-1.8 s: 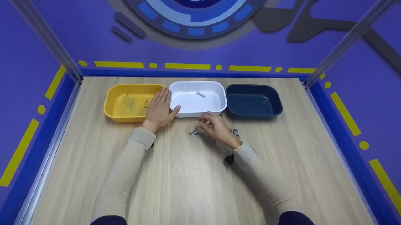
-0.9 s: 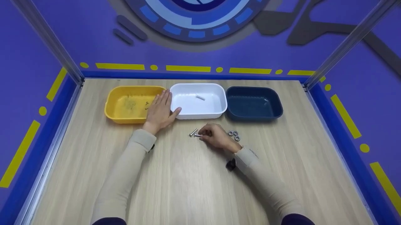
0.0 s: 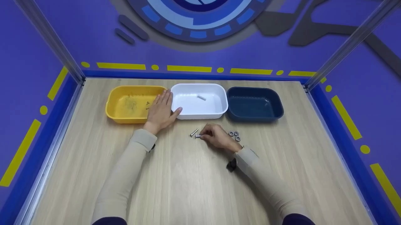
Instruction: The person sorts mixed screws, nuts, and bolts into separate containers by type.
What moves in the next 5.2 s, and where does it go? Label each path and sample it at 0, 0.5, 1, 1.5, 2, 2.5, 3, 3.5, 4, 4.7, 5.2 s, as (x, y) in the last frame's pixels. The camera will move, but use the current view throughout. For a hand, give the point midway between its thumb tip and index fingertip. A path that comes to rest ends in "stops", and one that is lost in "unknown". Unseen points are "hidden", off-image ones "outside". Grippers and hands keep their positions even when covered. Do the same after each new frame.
silver bolt: (199, 136) (199, 133) (198, 123) (197, 112) (196, 103) (195, 95) (195, 90) (201, 98) stops
right hand: (203, 139) (203, 136) (203, 127) (202, 116) (200, 106) (200, 98) (200, 93) (201, 91) (201, 94) (200, 100) (198, 106)

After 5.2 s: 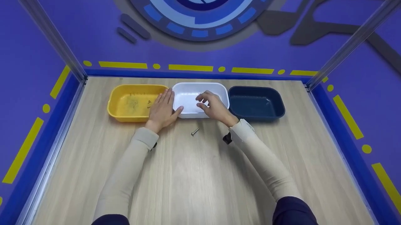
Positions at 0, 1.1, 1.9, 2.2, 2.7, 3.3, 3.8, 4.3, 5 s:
silver bolt: (195, 132) (195, 132) (195, 132) (195, 132) (195, 132) (195, 131) (194, 129) (195, 123) (195, 112)
right hand: (199, 105) (198, 120) (197, 132) (198, 133) (198, 134) (198, 133) (197, 131) (198, 126) (199, 114)

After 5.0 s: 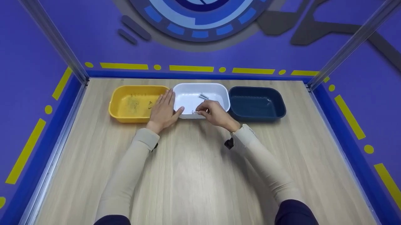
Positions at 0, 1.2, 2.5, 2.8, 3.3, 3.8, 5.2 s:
silver bolt: (195, 112) (197, 95) (199, 98) stops
right hand: (200, 115) (200, 98) (201, 92) (203, 92) (212, 93) (228, 92) (270, 104)

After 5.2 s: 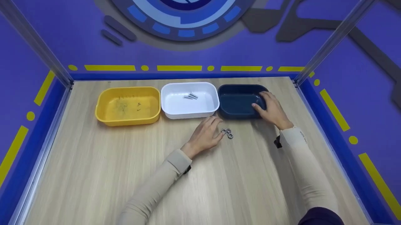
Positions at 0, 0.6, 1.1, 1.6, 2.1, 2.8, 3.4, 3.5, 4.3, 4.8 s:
silver hex nut: (224, 131) (224, 131) (224, 131) (224, 131) (224, 129) (227, 125) (234, 118) (235, 116) (240, 98) (240, 90)
left hand: (225, 129) (227, 131) (227, 133) (227, 133) (228, 133) (231, 128) (237, 122) (238, 121) (244, 102) (244, 95)
right hand: (258, 101) (266, 104) stops

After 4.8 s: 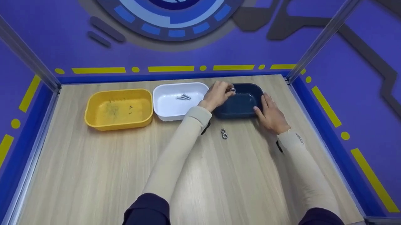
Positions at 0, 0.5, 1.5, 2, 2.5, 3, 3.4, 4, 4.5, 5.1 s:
silver hex nut: (233, 90) hidden hidden (221, 106) stops
left hand: (237, 94) (238, 91) (234, 98) (231, 106) (230, 114) (229, 121) (228, 127) (226, 132) stops

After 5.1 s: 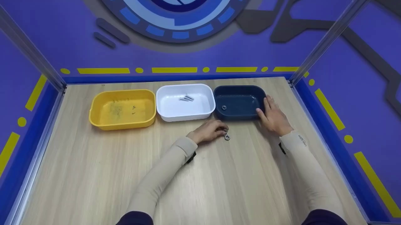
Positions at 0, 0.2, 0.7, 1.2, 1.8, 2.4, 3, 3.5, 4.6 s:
silver hex nut: (226, 131) (227, 128) (230, 124) (236, 118) (241, 108) (242, 96) (241, 92) hidden hidden
left hand: (229, 134) (230, 132) (233, 128) (239, 122) (245, 112) (245, 100) (244, 96) (244, 96) (241, 107)

